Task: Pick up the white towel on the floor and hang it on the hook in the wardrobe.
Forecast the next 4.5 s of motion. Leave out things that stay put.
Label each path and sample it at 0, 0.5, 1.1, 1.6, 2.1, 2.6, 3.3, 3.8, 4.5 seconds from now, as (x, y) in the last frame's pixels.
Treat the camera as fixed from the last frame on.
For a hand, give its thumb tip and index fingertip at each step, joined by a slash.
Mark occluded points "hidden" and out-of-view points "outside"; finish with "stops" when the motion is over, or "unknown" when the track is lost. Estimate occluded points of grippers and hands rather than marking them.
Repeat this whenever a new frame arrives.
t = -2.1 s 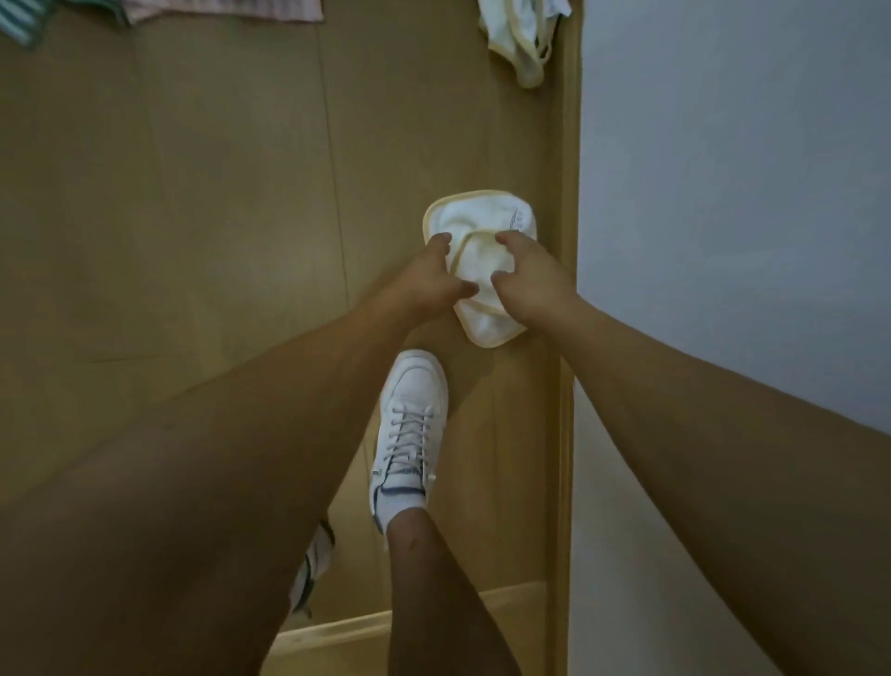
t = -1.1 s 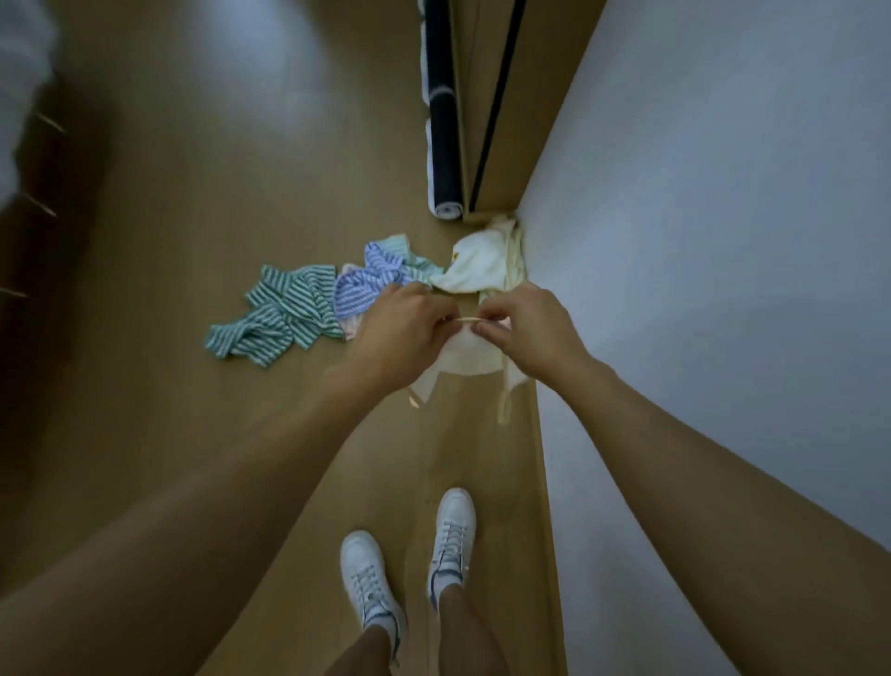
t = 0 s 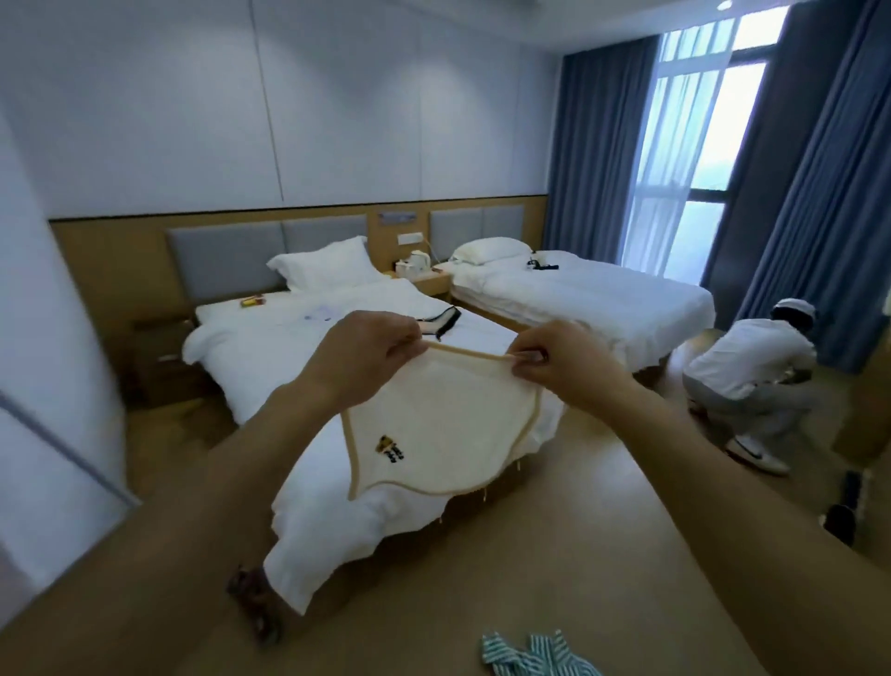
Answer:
white towel with bear logo: (443, 418) (170, 501) outside hidden outside outside outside outside outside
left hand: (425, 340)/(414, 351) (51, 390)/(54, 408) unknown
right hand: (514, 364)/(502, 360) (265, 353)/(255, 350) outside unknown

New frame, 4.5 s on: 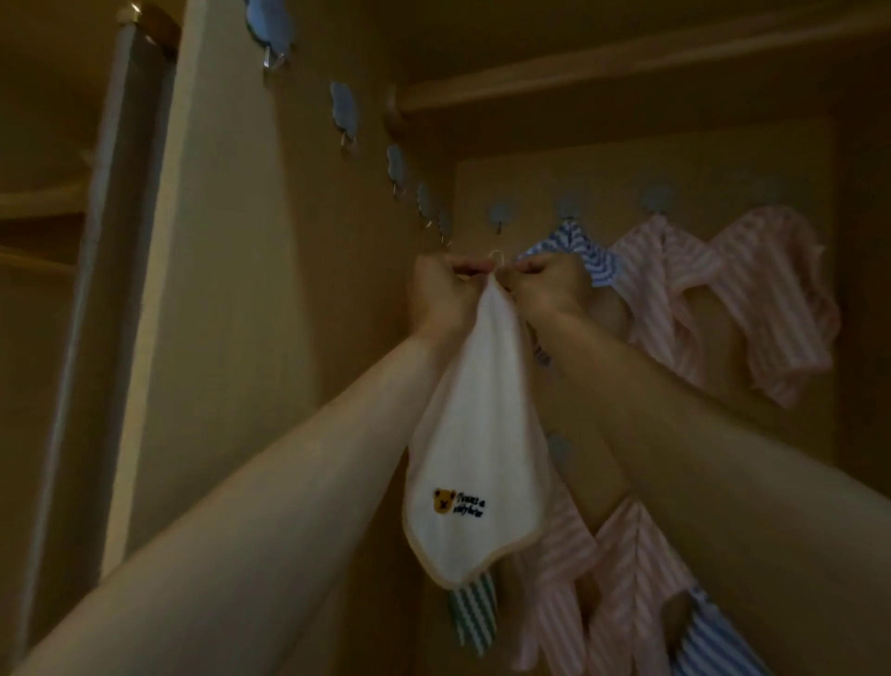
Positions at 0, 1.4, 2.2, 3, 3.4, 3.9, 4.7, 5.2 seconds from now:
white towel with bear logo: (480, 439) (489, 336) (489, 351) (483, 342) (483, 342) (483, 342) hidden hidden
left hand: (486, 272)/(491, 266) (485, 232)/(487, 226) (471, 280)/(476, 269) (483, 395)/(464, 366) (471, 484)/(470, 461) outside/(466, 675) unknown
right hand: (496, 266)/(502, 267) (500, 222)/(515, 221) (500, 270)/(512, 267) (518, 395)/(526, 370) (521, 502)/(547, 442) outside unknown

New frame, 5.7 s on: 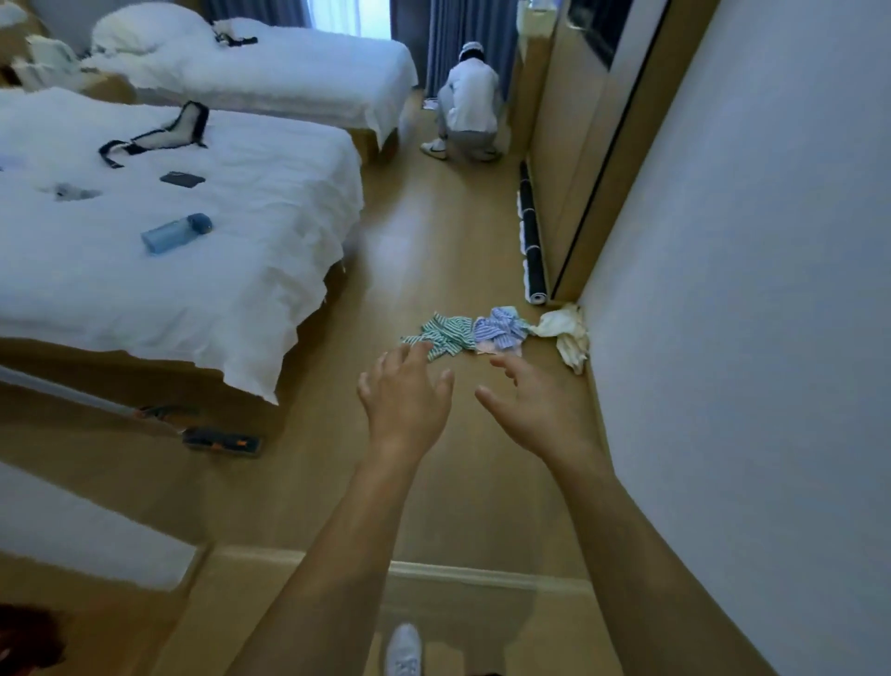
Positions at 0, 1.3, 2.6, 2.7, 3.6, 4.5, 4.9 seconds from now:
white towel with bear logo: (555, 322) (555, 322) (555, 322) (555, 322) (557, 316) (567, 230) (529, 162)
left hand: (447, 366)/(428, 340) (599, 248)/(589, 237) (560, 279)/(554, 276) (557, 290)/(552, 287) (552, 324)/(549, 317) (564, 204)/(561, 209) (545, 117)/(540, 123)
right hand: (476, 385)/(489, 354) (618, 255)/(623, 249) (573, 286)/(576, 288) (572, 297)/(574, 298) (573, 321)/(569, 320) (572, 196)/(571, 197) (561, 117)/(559, 119)

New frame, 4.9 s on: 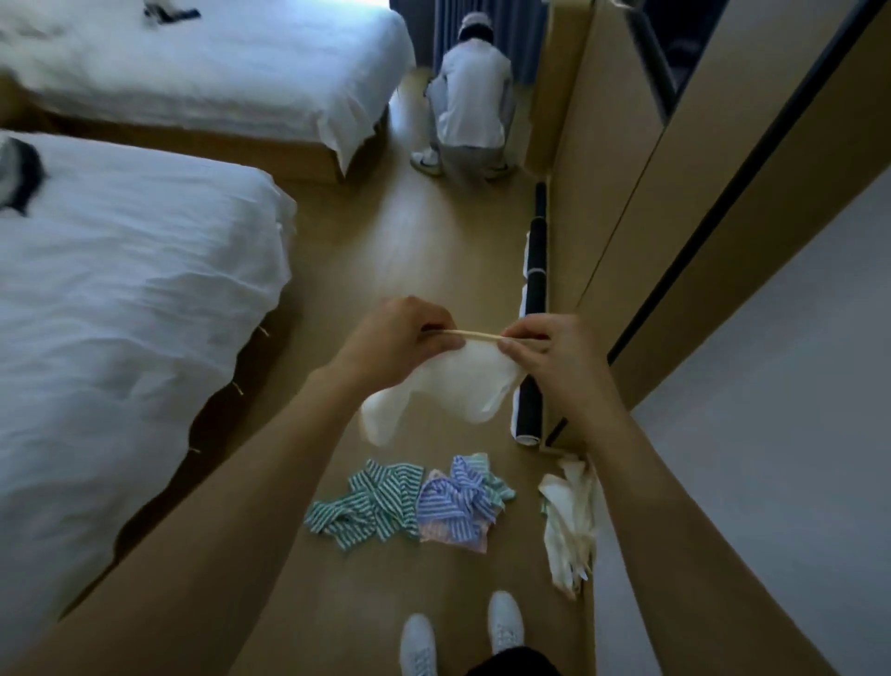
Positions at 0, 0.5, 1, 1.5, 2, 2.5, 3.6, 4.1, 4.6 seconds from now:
white towel with bear logo: (448, 379) (236, 398) outside hidden hidden hidden hidden hidden hidden
left hand: (460, 337)/(453, 343) (148, 351)/(146, 345) outside unknown
right hand: (502, 340)/(499, 341) (300, 298)/(293, 302) outside unknown

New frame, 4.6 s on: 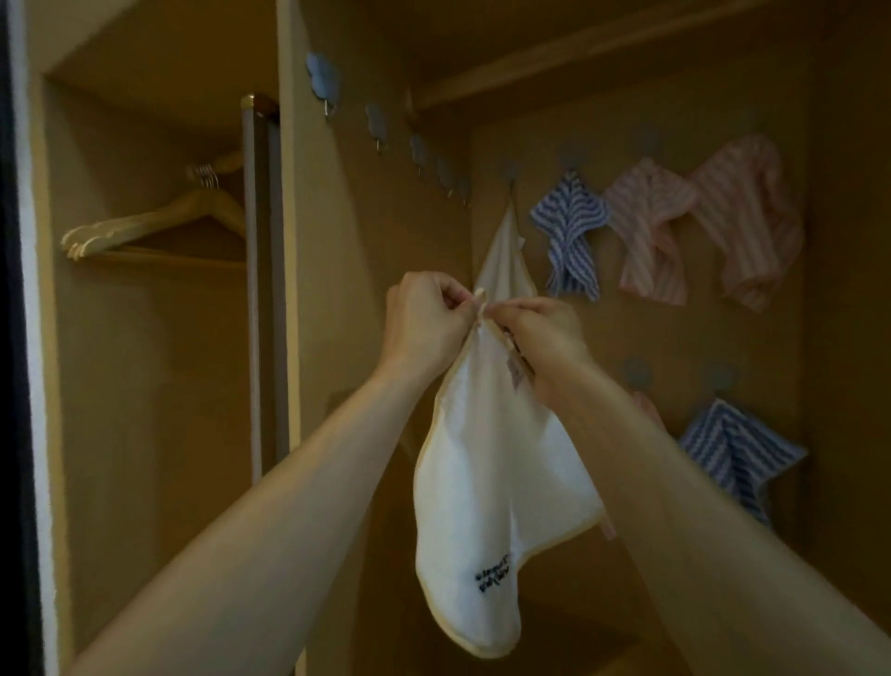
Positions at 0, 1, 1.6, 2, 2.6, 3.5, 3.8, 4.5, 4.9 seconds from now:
white towel with bear logo: (494, 474) (482, 322) (487, 300) (485, 300) (484, 305) (468, 297) stops
left hand: (476, 296)/(478, 310) (463, 257)/(466, 250) (471, 265)/(473, 246) (461, 268)/(465, 261) (458, 279)/(462, 268) (483, 354)/(475, 327) (479, 424)/(477, 383) outside unknown
right hand: (486, 308)/(484, 312) (489, 218)/(489, 228) (487, 204)/(498, 202) (481, 199)/(498, 196) (482, 237)/(491, 222) (505, 375)/(506, 339) (522, 444)/(527, 394) outside unknown

